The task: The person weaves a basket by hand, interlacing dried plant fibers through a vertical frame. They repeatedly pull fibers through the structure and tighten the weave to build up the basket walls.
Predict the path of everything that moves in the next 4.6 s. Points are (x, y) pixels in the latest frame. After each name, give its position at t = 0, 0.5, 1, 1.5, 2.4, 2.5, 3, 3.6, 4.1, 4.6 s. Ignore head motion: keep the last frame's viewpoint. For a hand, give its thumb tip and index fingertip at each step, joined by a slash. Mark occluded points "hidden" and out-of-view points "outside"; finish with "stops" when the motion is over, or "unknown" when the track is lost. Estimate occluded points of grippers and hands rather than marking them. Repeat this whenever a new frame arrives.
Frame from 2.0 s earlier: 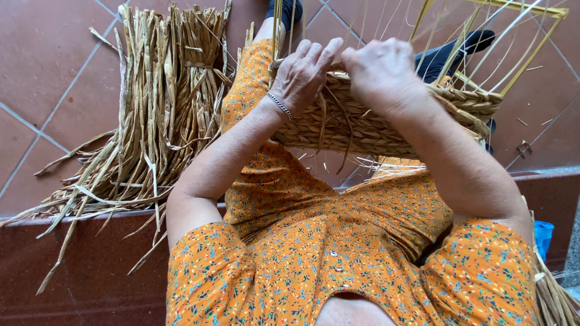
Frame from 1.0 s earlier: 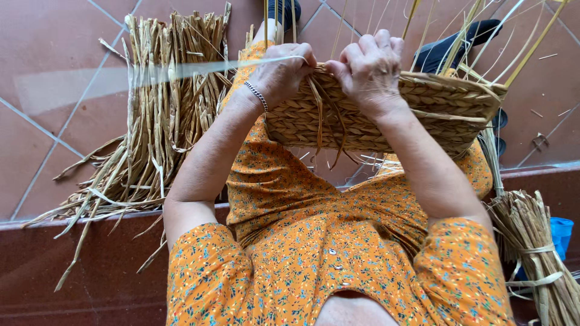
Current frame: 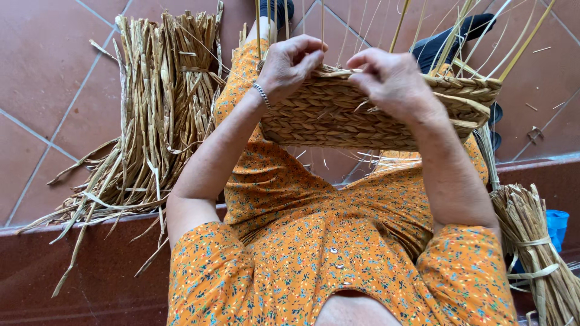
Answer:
left hand: (322, 54)/(324, 46) (340, 83)/(325, 67) (322, 64)/(336, 50) (317, 68)/(317, 61) (323, 69)/(337, 49) (323, 77)/(339, 50) (344, 79)/(333, 69) (334, 70)/(331, 64) (335, 52)/(335, 24) (347, 53)/(353, 47)
right hand: (353, 79)/(352, 65) (366, 55)/(374, 55) (383, 59)/(388, 55) (335, 59)/(352, 58) (377, 87)/(384, 79) (387, 59)/(398, 58) (427, 48)/(454, 45) (354, 61)/(375, 60) (440, 103)/(452, 106) (359, 114)/(376, 80)

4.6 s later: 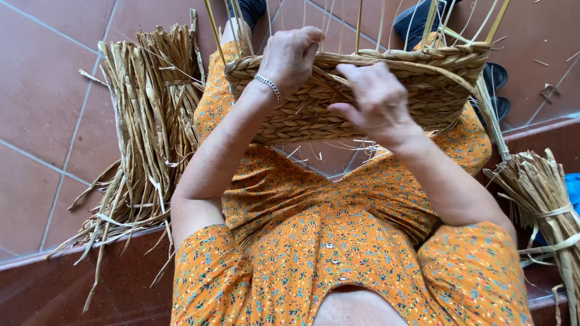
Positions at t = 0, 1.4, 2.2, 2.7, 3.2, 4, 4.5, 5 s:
left hand: (315, 43)/(320, 36) (316, 41)/(311, 37) (329, 68)/(343, 44) (334, 54)/(333, 43) (333, 38)/(331, 17) (352, 55)/(359, 41) (344, 31)/(343, 27) (311, 64)/(320, 45)
right hand: (334, 105)/(344, 68) (343, 60)/(356, 58) (383, 39)/(384, 26) (374, 47)/(385, 37) (370, 47)/(381, 47) (402, 31)/(389, 26) (361, 19)/(352, 6) (387, 41)/(392, 34)

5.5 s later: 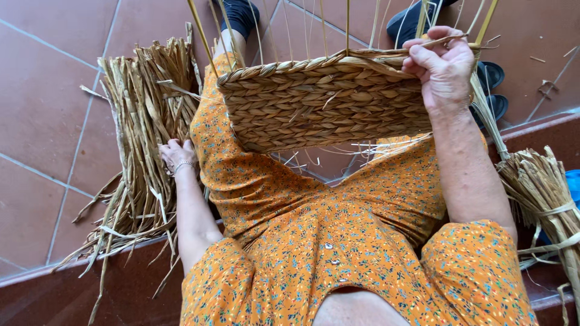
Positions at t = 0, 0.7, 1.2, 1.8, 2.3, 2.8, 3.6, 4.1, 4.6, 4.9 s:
woven basket on a yellow frame: (343, 100) (341, 101) (358, 99) (349, 91) (369, 100) (343, 100) (347, 94) stops
long tan dried fiber strand: hidden hidden hidden (549, 198) (535, 138) (532, 115) (527, 79) (531, 84) (480, 82) (489, 86)
left hand: (190, 135)/(176, 138) (167, 117)/(157, 108) (289, 68)/(300, 53) (296, 62)/(303, 43) (307, 60)/(314, 37) (350, 73)/(359, 55) (347, 58)/(357, 42) (356, 57)/(365, 16) (369, 58)/(361, 51) (372, 43)/(375, 34)
right hand: (416, 47)/(433, 29) (458, 59)/(463, 51) (535, 181)/(537, 179) (532, 133)/(526, 138) (451, 66)/(462, 59) unknown

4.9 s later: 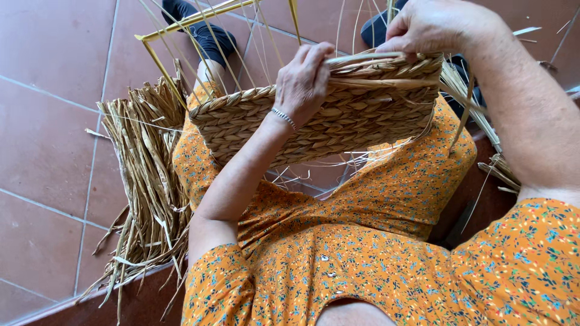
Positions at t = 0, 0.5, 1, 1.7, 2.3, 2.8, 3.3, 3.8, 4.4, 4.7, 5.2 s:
long tan dried fiber strand: (449, 89) (380, 106) (436, 125) (511, 117) (511, 44) (493, 38) (487, 66) (501, 58) hidden hidden hidden
left hand: (327, 62)/(328, 53) (318, 84)/(318, 78) (306, 55)/(303, 40) (326, 57)/(328, 47) (348, 85)/(334, 68) (335, 78)/(329, 65) (336, 55)/(325, 25) (345, 56)/(347, 52) (356, 58)/(353, 52) (350, 70)/(350, 66) (345, 49)/(338, 28)
right hand: (378, 55)/(389, 53) (331, 71)/(355, 64) (457, 82)/(457, 82) (384, 87)/(379, 67) (378, 47)/(384, 45) (353, 65)/(362, 47) (358, 70)/(371, 64) (389, 69)/(394, 61) (395, 45)/(410, 40) (363, 58)/(385, 50) (412, 59)/(436, 58)

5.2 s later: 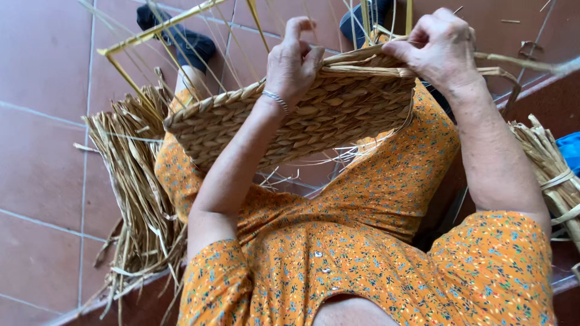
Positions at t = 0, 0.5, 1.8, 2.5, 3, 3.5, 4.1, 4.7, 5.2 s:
woven basket on a yellow frame: (292, 110) (295, 114) (287, 118) (285, 118) (272, 126) (264, 126) stops
pale dried fiber strand: hidden hidden hidden (531, 142) (261, 180) (288, 60) hidden hidden hidden
left hand: (316, 47)/(306, 27) (158, 108)/(163, 104) (295, 86)/(298, 80) (295, 88)/(296, 82) (296, 103)/(295, 99) (303, 89)/(299, 88) (314, 77)/(321, 65) (333, 103)/(318, 91) (317, 94)/(316, 89)
right hand: (387, 52)/(411, 48) (405, 49)/(417, 48) (548, 125)/(544, 128) (533, 101)/(532, 102) (318, 88)/(329, 88) (314, 88)/(320, 81) (355, 104)/(363, 96) (369, 77)/(390, 68) (361, 94)/(381, 75)

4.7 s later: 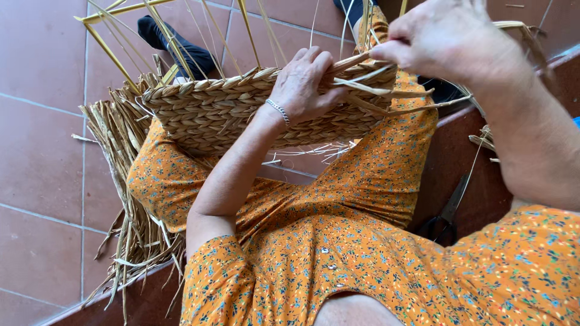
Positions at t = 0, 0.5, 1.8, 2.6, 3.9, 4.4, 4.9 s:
left hand: (339, 85)/(323, 73) (323, 76)/(323, 71) (316, 52)/(307, 10) (348, 88)/(336, 70) (350, 48)/(360, 36) (368, 77)/(354, 61) (349, 73)/(352, 68)
right hand: (377, 57)/(398, 48) (368, 76)/(388, 56) (393, 76)/(408, 72) (394, 56)/(395, 47) (393, 83)/(402, 77) (407, 40)/(427, 29) (367, 51)/(396, 40)

